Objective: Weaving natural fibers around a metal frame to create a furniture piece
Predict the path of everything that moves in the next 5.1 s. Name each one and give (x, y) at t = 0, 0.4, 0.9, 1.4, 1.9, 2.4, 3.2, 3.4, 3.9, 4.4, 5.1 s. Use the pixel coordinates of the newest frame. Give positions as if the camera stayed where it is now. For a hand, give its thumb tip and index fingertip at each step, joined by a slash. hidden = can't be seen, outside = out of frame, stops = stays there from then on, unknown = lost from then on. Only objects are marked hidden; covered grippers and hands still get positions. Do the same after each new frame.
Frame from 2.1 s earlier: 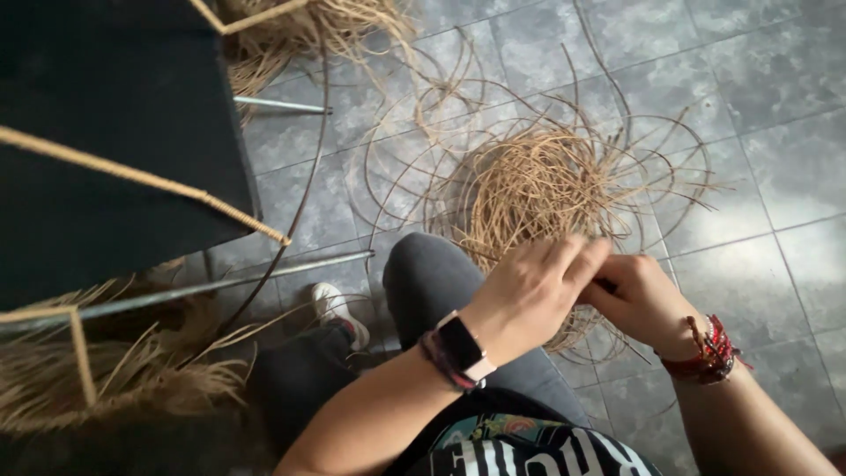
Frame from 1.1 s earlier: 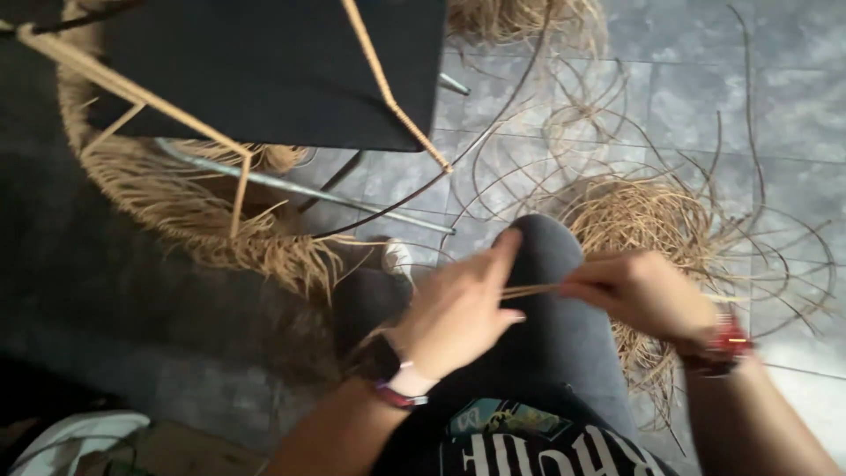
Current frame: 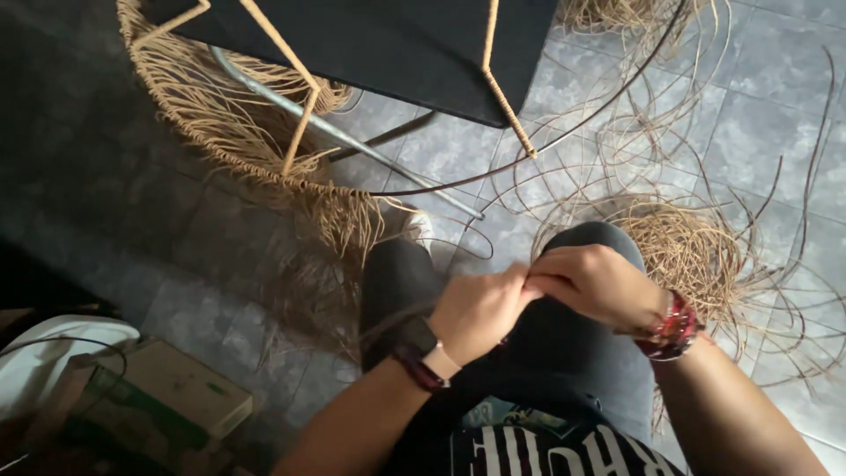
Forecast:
tan fiber strand: (527, 278) (508, 264) (481, 254) (434, 184) (466, 207) (480, 215) (470, 225) (473, 231) (465, 232) (459, 223) (457, 213)
left hand: (536, 292)/(517, 275) (455, 275)/(445, 274) (436, 272)/(428, 256) (445, 222)/(448, 197) (470, 220)/(457, 209) (475, 209)/(471, 210) (475, 254)/(484, 271) (486, 247)/(484, 244) (499, 278)/(496, 297) (495, 264)/(481, 291) (469, 230)/(462, 264)
right hand: (532, 284)/(528, 281) (569, 274)/(562, 272) (539, 251)/(531, 251) (460, 183)/(468, 186) (470, 205)/(470, 178) (478, 246)/(493, 244) (474, 223)/(476, 219) (476, 221)/(477, 218) (477, 217)/(471, 222) (477, 220)/(472, 227) (468, 220)/(461, 228)

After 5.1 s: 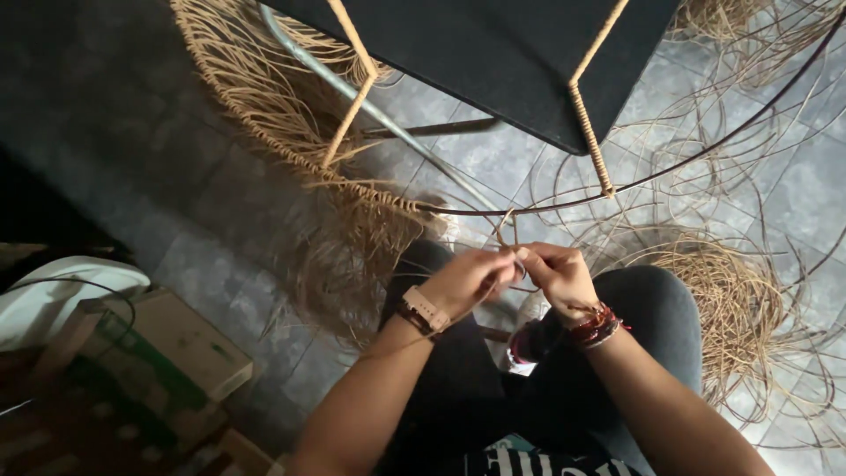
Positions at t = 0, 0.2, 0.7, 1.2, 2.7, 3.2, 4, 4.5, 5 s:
tan fiber strand: (508, 242) (502, 247) (500, 245) (492, 243) (496, 260) (491, 257) (437, 264) (436, 267) hidden
left hand: (520, 266)/(506, 302) (523, 306)/(512, 333) (527, 302)/(512, 331) (395, 250)/(419, 259) (422, 157)/(434, 193) (445, 274)/(454, 313) (396, 275)/(415, 291) (417, 287)/(441, 343) (739, 353)/(732, 370)
right hand: (516, 248)/(506, 256) (517, 246)/(505, 253) (520, 245)/(508, 252) (502, 259)/(488, 265) (505, 292)/(502, 326) (480, 328)/(483, 339) (451, 229)/(458, 229) (494, 255)/(486, 221) (720, 384)/(723, 352)

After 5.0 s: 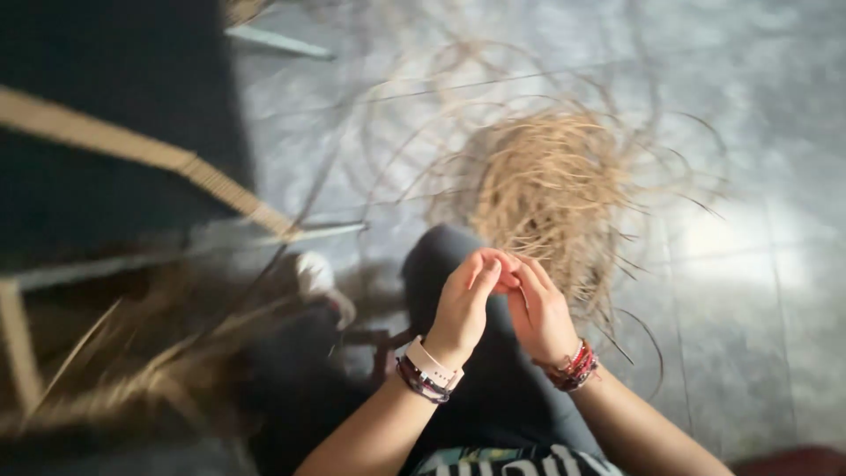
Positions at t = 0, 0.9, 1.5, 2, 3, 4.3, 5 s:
tan fiber strand: hidden hidden (609, 293) (619, 326) (663, 300) (657, 300) (619, 297)
left hand: (494, 258)/(509, 268) (558, 226)/(558, 237) (604, 234)/(624, 252) (620, 353)/(595, 350) (611, 325)/(644, 312) (608, 227)/(629, 241) (612, 245)/(626, 271)
right hand: (512, 284)/(495, 258) (593, 203)/(583, 203) (606, 304)/(611, 334) (591, 253)/(580, 260) (705, 260)/(671, 284) (657, 314)/(624, 337) (684, 279)/(631, 278)

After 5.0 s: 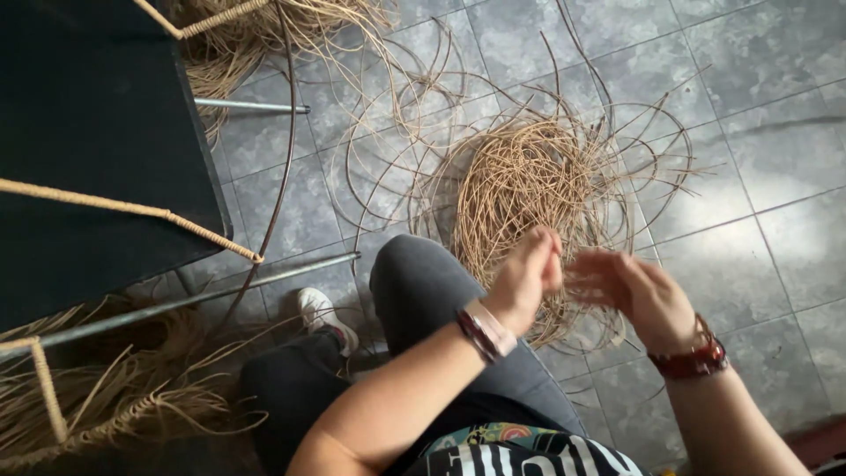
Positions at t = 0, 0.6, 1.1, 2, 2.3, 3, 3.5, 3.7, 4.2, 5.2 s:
tan fiber strand: (563, 280) (541, 259) (537, 262) (504, 295) (410, 317) (340, 389) (341, 373) (334, 361) (334, 347) (231, 326)
left hand: (544, 233)/(562, 255) (501, 181)/(525, 194) (528, 240)/(551, 243) (501, 308)/(497, 285) (352, 362)/(328, 358) (347, 420)/(315, 387) (358, 397)/(316, 363) (304, 410)/(301, 418) (313, 384)/(311, 386) (214, 395)/(215, 376)
right hand: (617, 254)/(575, 262) (559, 289)/(555, 320) (540, 272)/(531, 304) (519, 302)/(521, 308) (507, 293)/(524, 300) (355, 395)/(359, 383) (354, 379)/(362, 366) (378, 333)/(390, 330) (373, 325)/(384, 327) (282, 291)/(272, 285)

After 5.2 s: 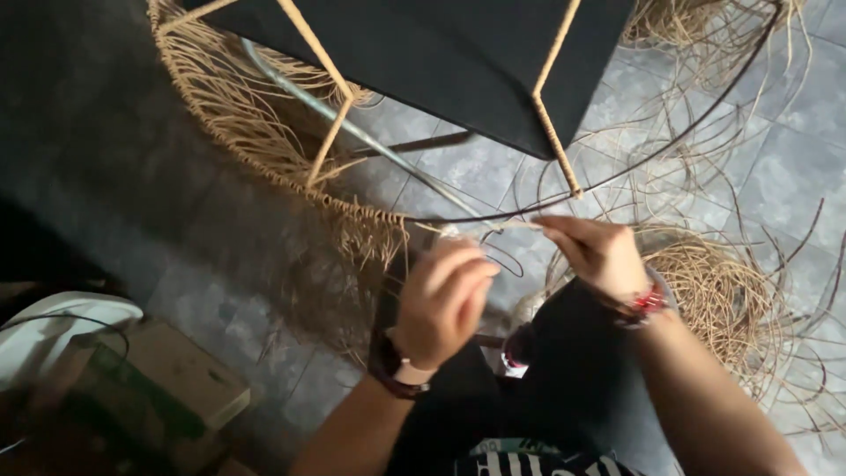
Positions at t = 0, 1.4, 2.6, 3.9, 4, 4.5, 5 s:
tan fiber strand: (509, 226) (517, 244) (503, 255) (487, 254) (494, 249) (486, 253) (479, 243)
left hand: (485, 272)/(494, 258) (516, 260)/(512, 249) (522, 294)/(528, 303) (511, 317)/(501, 338) (509, 282)/(506, 303) (505, 314)/(502, 332) (470, 285)/(467, 315)
right hand: (547, 232)/(541, 219) (531, 252)/(525, 251) (513, 249)/(503, 250) (503, 250)/(498, 266) (503, 252)/(497, 267) (501, 255)/(492, 265) (499, 248)/(491, 264)

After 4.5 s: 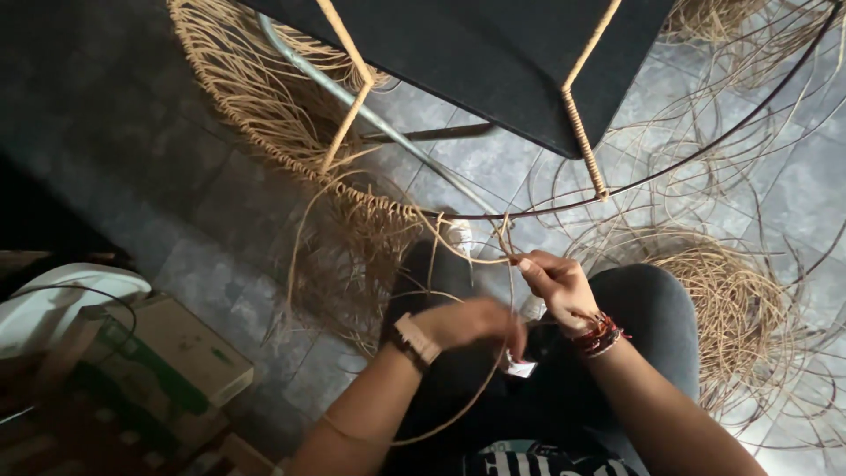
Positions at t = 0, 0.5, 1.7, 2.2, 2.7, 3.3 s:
tan fiber strand: (504, 258) (497, 247) (499, 249) (508, 266) (504, 263) (437, 251)
left hand: (520, 322)/(515, 340) (485, 290)/(480, 320) (471, 166)/(480, 197) (431, 156)/(447, 193) (461, 278)/(467, 319) (418, 256)/(422, 292)
right hand: (518, 261)/(509, 271) (517, 253)/(508, 270) (510, 274)/(496, 294) (514, 292)/(512, 331) (497, 328)/(500, 340) (447, 228)/(452, 223)

